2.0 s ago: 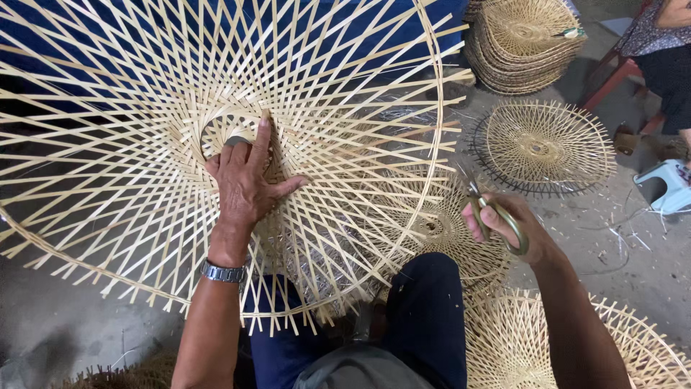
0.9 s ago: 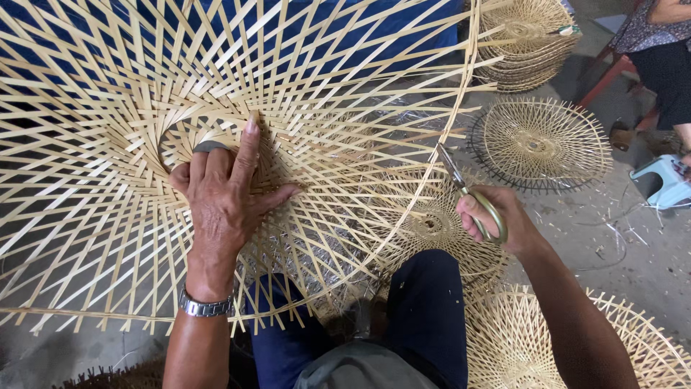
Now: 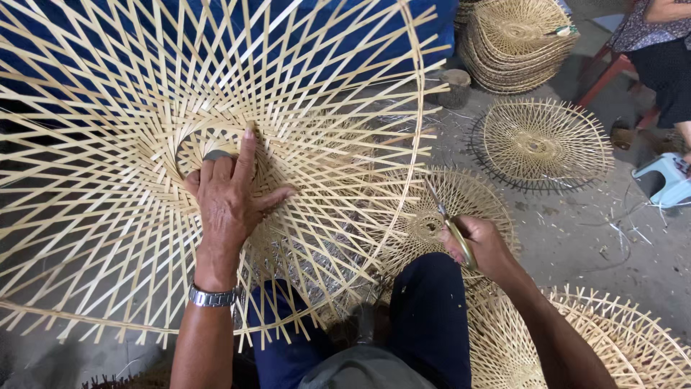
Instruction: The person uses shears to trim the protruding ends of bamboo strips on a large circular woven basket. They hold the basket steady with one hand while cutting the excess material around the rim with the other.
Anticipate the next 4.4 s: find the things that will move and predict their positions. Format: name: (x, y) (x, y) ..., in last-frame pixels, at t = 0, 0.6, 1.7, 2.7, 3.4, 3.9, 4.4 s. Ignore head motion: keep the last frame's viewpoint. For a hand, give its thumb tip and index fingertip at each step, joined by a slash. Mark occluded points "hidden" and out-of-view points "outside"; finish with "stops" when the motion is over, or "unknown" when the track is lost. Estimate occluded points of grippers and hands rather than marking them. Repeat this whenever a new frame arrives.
large round woven bamboo basket: (214, 157) (234, 181) (220, 174) (227, 189) (234, 193) (230, 175) (217, 155)
brass-handled shears: (448, 221) (451, 160) (474, 211) (426, 240) (445, 258) (444, 237) (431, 195)
left hand: (294, 195)/(252, 134) (314, 213)/(268, 159) (293, 207)/(252, 152) (296, 216)/(249, 169) (308, 216)/(259, 168) (302, 197)/(245, 148) (295, 176)/(232, 125)
right hand: (441, 233)/(445, 241) (434, 158)/(455, 152) (463, 206)/(457, 208) (405, 244)/(409, 234) (438, 258)/(427, 251) (434, 241)/(433, 234) (416, 196)/(421, 192)

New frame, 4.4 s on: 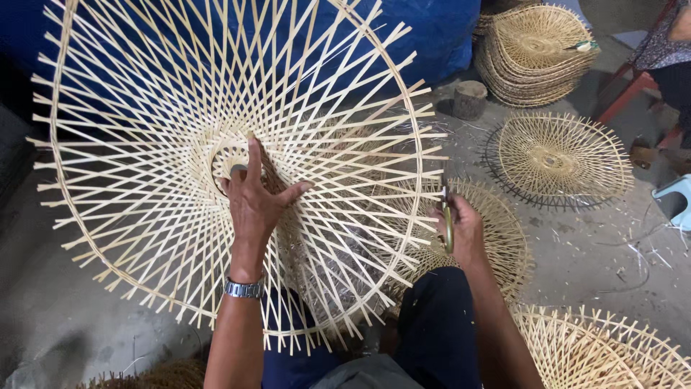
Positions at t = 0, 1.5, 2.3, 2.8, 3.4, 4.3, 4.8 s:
large round woven bamboo basket: (235, 168) (233, 189) (213, 187) (225, 191) (222, 190) (210, 188) (212, 192)
brass-handled shears: (446, 211) (439, 205) (439, 210) (427, 205) (424, 206) (427, 209) (416, 199)
left hand: (310, 189)/(251, 138) (305, 206)/(250, 158) (286, 210)/(236, 159) (296, 217)/(249, 164) (293, 216)/(248, 166) (282, 219)/(238, 165) (284, 222)/(241, 168)
right hand: (430, 211)/(436, 207) (419, 193)/(425, 194) (423, 214)/(427, 210) (420, 209)/(421, 203) (420, 209)/(419, 212) (417, 206)/(416, 217) (407, 201)/(417, 216)

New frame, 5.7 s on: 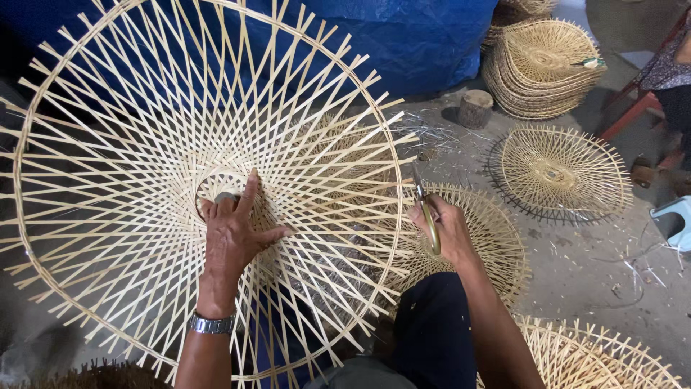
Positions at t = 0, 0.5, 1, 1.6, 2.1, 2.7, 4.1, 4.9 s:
large round woven bamboo basket: (222, 194) (224, 198) (219, 197) (247, 212) (236, 184) (236, 191) (223, 188) (219, 193)
brass-handled shears: (424, 209) (423, 203) (440, 230) (419, 265) (435, 249) (419, 224) (390, 214) (395, 235)
left hand: (290, 232)/(256, 176) (292, 233)/(260, 178) (283, 236)/(256, 177) (317, 238)/(276, 192) (311, 215)/(274, 165) (305, 219)/(273, 173) (305, 217)/(269, 169) (298, 217)/(263, 172)
right hand: (412, 214)/(419, 216) (413, 206)/(418, 216) (424, 229)/(424, 229) (398, 273)/(399, 270) (423, 253)/(426, 253) (410, 219)/(411, 229) (407, 200)/(381, 232) (395, 232)/(382, 242)

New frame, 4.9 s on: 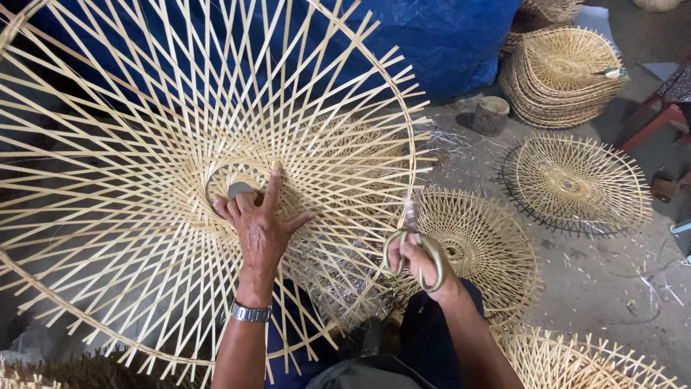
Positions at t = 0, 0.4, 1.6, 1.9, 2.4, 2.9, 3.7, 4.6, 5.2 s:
large round woven bamboo basket: (236, 188) (242, 187) (216, 198) (219, 191) (238, 187) (247, 192) (240, 189) (238, 174) (237, 170)
brass-handled shears: (411, 240) (475, 184) (555, 184) (472, 217) (414, 202) (404, 171) (370, 207) (389, 184) (388, 175)
left hand: (313, 216)/(281, 169) (318, 219)/(284, 170) (293, 215)/(252, 175) (299, 210)/(256, 168) (314, 213)/(281, 167) (321, 219)/(286, 173) (316, 208)/(278, 165) (309, 202)/(281, 155) (306, 201)/(285, 155)
right hand: (413, 237)/(398, 246) (442, 185)/(449, 179) (519, 182)/(529, 176) (446, 222)/(453, 221) (396, 201)/(406, 196) (389, 171)/(398, 175) (351, 207)/(363, 206) (379, 207)/(409, 200) (383, 196)/(416, 189)

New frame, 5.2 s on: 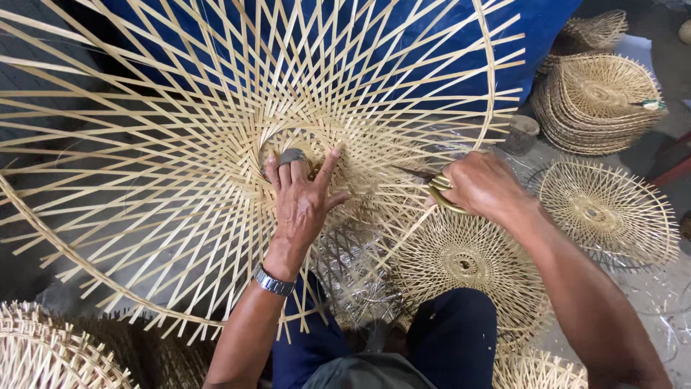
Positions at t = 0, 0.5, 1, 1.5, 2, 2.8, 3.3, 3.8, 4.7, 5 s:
large round woven bamboo basket: (292, 157) (270, 165) (272, 165) (273, 168) (275, 168) (279, 170) (273, 164) (279, 170) (276, 175) (276, 179)
brass-handled shears: (434, 182) (513, 226) (472, 242) (472, 224) (472, 219) (475, 219) (478, 238) (469, 229) (458, 238) (456, 238)
left hand: (350, 197)/(341, 147) (335, 199)/(312, 150) (336, 199)/(312, 154) (336, 204)/(311, 156) (336, 207)/(313, 159) (339, 208)/(314, 161) (332, 206)/(311, 158) (335, 213)/(320, 164) (327, 220)/(316, 173) (328, 222)/(316, 177)
right hand: (427, 202)/(461, 200) (496, 224)/(488, 221) (465, 243)/(457, 243) (464, 226)/(459, 227) (462, 221)/(463, 227) (463, 216)/(464, 228) (471, 240)/(463, 243) (459, 226)/(458, 234) (448, 237)/(452, 258) (447, 237)/(445, 255)

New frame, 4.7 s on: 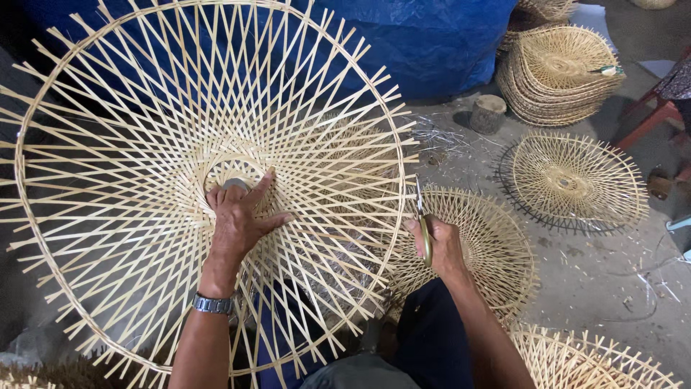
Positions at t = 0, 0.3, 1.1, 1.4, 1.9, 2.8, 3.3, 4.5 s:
large round woven bamboo basket: (232, 185) (233, 189) (234, 200) (230, 199) (229, 199) (233, 202) stops
brass-handled shears: (422, 220) (421, 221) (411, 240) (410, 239) (410, 239) (414, 239) (416, 232) (426, 273)
left hand: (291, 222)/(273, 177) (293, 224)/(274, 181) (286, 238)/(272, 193) (283, 238)/(268, 193) (280, 238)/(268, 192) (284, 241)/(272, 196) (287, 241)/(276, 197) (302, 215)/(265, 175)
right hand: (411, 221)/(419, 241) (411, 221)/(414, 239) (401, 240)/(403, 254) (402, 240)/(402, 253) (399, 237)/(402, 252) (405, 240)/(409, 245) (406, 229)/(410, 237) (413, 277)/(433, 283)

